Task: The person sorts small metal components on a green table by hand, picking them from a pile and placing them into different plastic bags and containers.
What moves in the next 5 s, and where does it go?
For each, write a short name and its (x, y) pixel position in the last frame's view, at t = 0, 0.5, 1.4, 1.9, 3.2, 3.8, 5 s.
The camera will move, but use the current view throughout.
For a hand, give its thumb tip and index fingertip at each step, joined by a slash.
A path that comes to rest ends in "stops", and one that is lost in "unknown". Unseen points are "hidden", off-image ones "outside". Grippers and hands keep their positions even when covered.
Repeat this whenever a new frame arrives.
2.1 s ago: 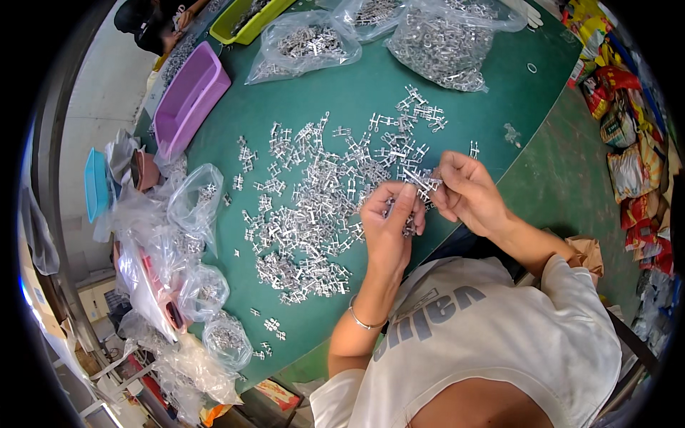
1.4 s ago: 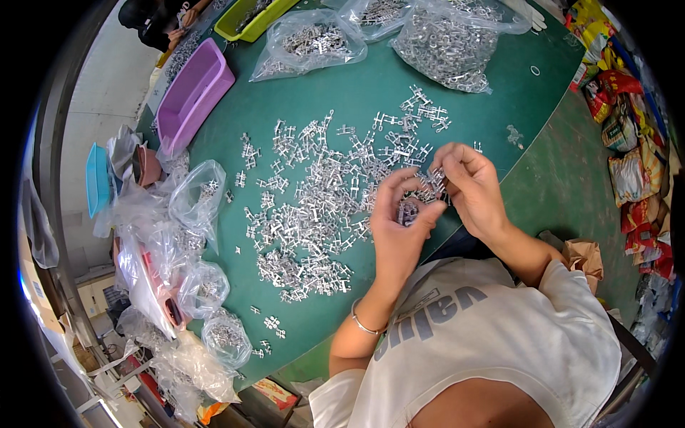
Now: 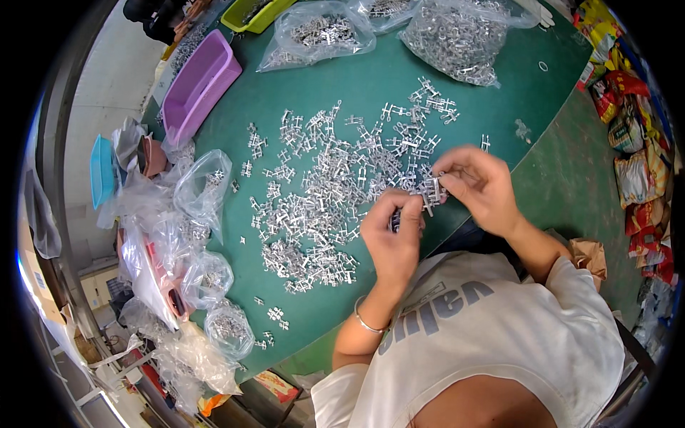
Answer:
handful of small metal parts: (396, 220) (396, 218) (397, 218) (403, 213) (393, 181) (410, 188) (397, 200)
tangled silver metal clips: (430, 192) (430, 192) (425, 197) (528, 101) (532, 53) stops
small silver metal clip: (485, 142) (485, 142) (485, 142) (485, 142) (492, 129) (491, 140) (491, 140)
left hand: (415, 195)/(422, 209) (408, 193)/(414, 204) (414, 195)/(410, 212) (420, 204)/(406, 200) (415, 168)/(412, 161) (433, 179)/(420, 158) (402, 189)/(396, 182)
right hand: (445, 182)/(438, 178) (443, 191)/(435, 182) (433, 200)/(438, 190) (528, 97)/(528, 114) (488, 129)/(476, 124) outside (441, 173)/(444, 153)

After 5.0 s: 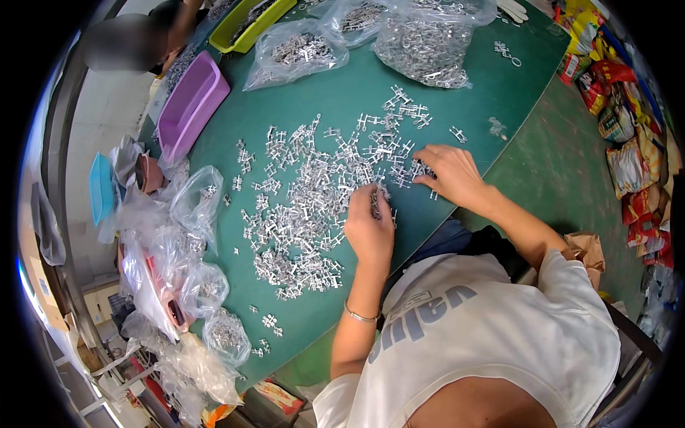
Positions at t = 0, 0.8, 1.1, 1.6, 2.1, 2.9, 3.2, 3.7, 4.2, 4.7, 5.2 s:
handful of small metal parts: (376, 204) (353, 215) (327, 210) (294, 170) (265, 133) (387, 229) (425, 227) (389, 237) (324, 234) (298, 216) (273, 198)
small cluster of silver clips: hidden hidden (230, 106) (230, 106) (263, 98) (431, 208) (451, 184) (510, 43) (513, 48) stops
small silver metal clip: hidden hidden hidden hidden hidden hidden hidden hidden (247, 108) (246, 127) (264, 169)
small silver metal piece: hidden hidden hidden hidden hidden hidden hidden hidden hidden (269, 107) (300, 144)
left hand: (380, 194)/(374, 188) (363, 205)/(358, 196) (337, 198)/(330, 187) (244, 117)/(232, 117) (261, 106)/(269, 111) (414, 214)/(417, 220) (428, 195)/(436, 198) (389, 203)/(398, 197) (325, 211)/(326, 200) (256, 131)/(244, 122) (270, 165)/(290, 165)
right hand: (418, 176)/(420, 156) (409, 161)/(415, 155) (407, 148)/(410, 145) (402, 135)/(392, 134) (400, 126)/(388, 123) (433, 196)/(438, 212) (460, 177)/(462, 197) (512, 40)/(519, 50) (381, 118)/(373, 116) (275, 103)/(275, 102) (310, 148)/(302, 145)

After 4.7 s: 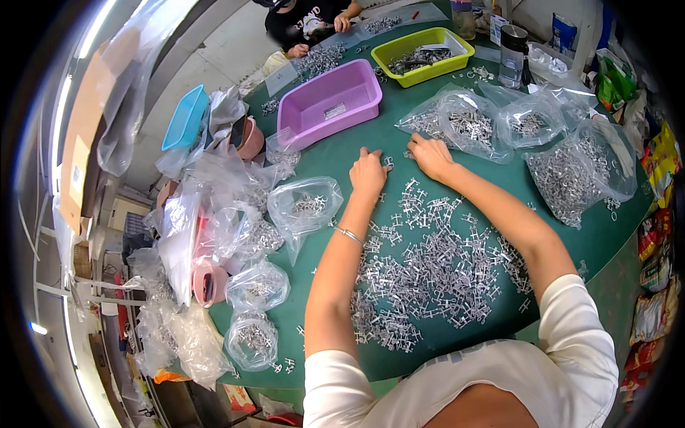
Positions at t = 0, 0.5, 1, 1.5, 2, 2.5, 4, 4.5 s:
handful of small metal parts: (411, 277) (398, 250) (425, 301) (438, 342) (438, 349) (444, 349) (436, 358) (443, 356)
small silver metal clip: (387, 164) (423, 229) hidden hidden hidden hidden hidden hidden
small silver metal piece: (409, 154) (445, 216) (601, 140) hidden hidden hidden hidden hidden
bunch of silver metal clips: hidden hidden hidden (495, 306) (492, 300) (485, 271) (489, 263) (488, 276)
left hand: (387, 169)/(379, 154) (413, 222)/(426, 229) (426, 269)/(450, 266) (436, 319)/(451, 312) (437, 334)/(446, 319) (445, 333)/(458, 318) (441, 339)/(450, 324) (449, 336)/(458, 325)
right hand: (416, 154)/(416, 152) (455, 226)/(445, 217) (599, 143)/(604, 136) (497, 304)/(482, 290) (484, 305)/(476, 291) (486, 267)/(481, 270) (485, 269)/(486, 252) (494, 269)/(490, 271)

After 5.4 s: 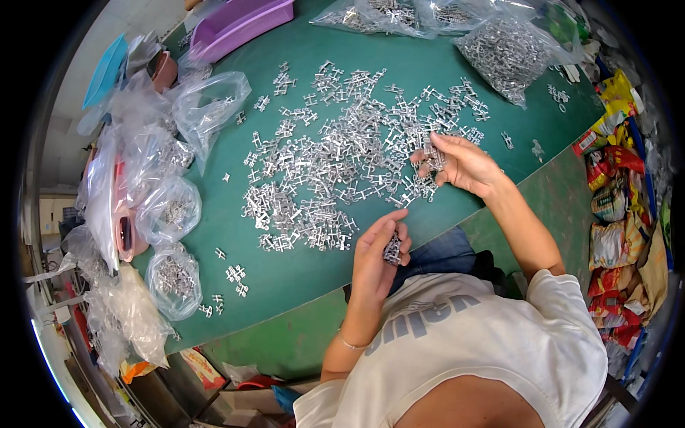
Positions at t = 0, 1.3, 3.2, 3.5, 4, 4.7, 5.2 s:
handful of small metal parts: (393, 249) (397, 216) hidden (352, 173) (317, 203) (339, 233) (339, 235)
bunch of silver metal clips: (432, 160) (418, 188) hidden (413, 123) (394, 138) (417, 124) (363, 129)
left hand: (391, 221)/(404, 211) (414, 201)/(411, 193) (376, 166)/(368, 156) (357, 163)/(354, 159) (331, 180)/(333, 178) (325, 200)/(331, 197) (326, 208)/(332, 198)
right hand: (433, 134)/(426, 146) (422, 173)/(415, 178) (399, 164)/(400, 154) (418, 128)/(412, 124) (387, 148)/(381, 132) (412, 125)/(416, 117) (366, 124)/(364, 132)

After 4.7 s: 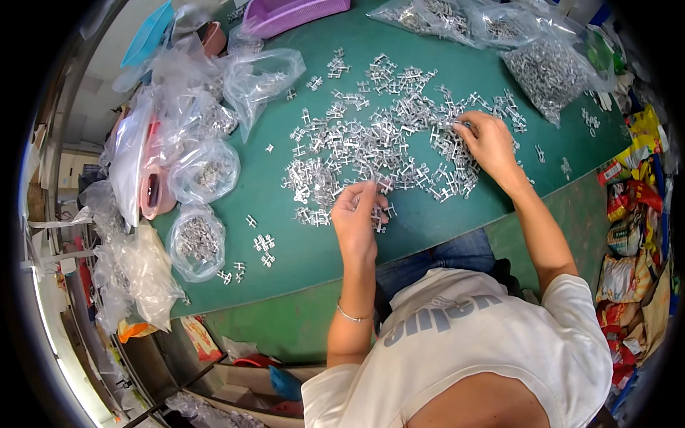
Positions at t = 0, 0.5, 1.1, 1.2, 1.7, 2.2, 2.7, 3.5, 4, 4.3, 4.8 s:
handful of small metal parts: (377, 215) (376, 218) (330, 197) (331, 192) (361, 187) (374, 209) (369, 210) (393, 205) (447, 169) (442, 169) (448, 16)
bunch of silver metal clips: (461, 125) (412, 121) (328, 114) (335, 143) (536, 101) (471, 54) (439, 16) hidden hidden hidden hidden
left hand: (369, 182)/(374, 180) (368, 189)/(374, 182) (317, 167)/(324, 158) (323, 162)/(329, 152) (347, 159)/(365, 151) (366, 180)/(370, 175) (360, 184)/(363, 173) (366, 180)/(393, 171) (395, 158)/(408, 126) (392, 165)/(389, 130) (380, 162)/(370, 145)
right hand: (457, 125)/(461, 118) (417, 117)/(413, 125) (326, 106)/(327, 122) (335, 134)/(332, 143) (537, 73)/(521, 76) (471, 39)/(468, 39) (443, 26)/(441, 10) (477, 124)/(473, 114) (457, 142)/(432, 133) (453, 144)/(430, 138) outside

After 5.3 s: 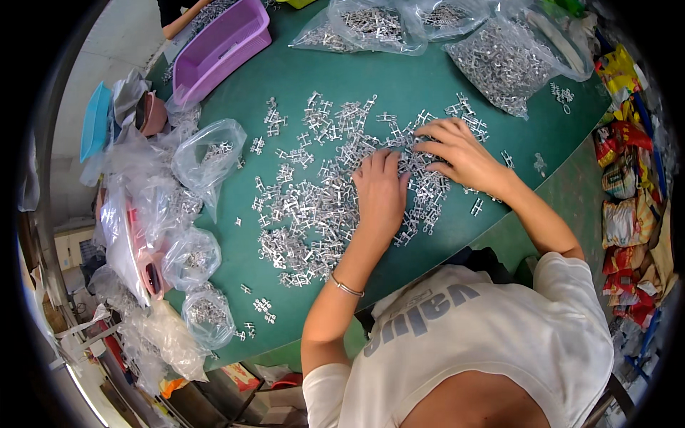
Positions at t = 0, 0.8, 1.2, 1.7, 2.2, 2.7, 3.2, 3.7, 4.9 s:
interlocked silver metal clips: hidden (392, 191) (386, 200) (405, 214) (402, 223) (412, 238) (415, 237) (402, 226) (399, 231)
left hand: (403, 175)/(398, 151) (382, 201)/(384, 182) (373, 206)/(370, 192) (396, 224)/(393, 212) (384, 227)/(395, 227) (400, 239)/(402, 233) (399, 234)/(403, 226) (401, 234)/(387, 213) (396, 245)/(390, 243)
right hand: (433, 166)/(423, 149) (400, 183)/(389, 174) (407, 191)/(401, 184) (409, 195)/(410, 213) (410, 211)/(398, 215) (417, 224)/(409, 228) (420, 225)/(414, 227) (414, 215)/(409, 217) (410, 225)/(413, 220)

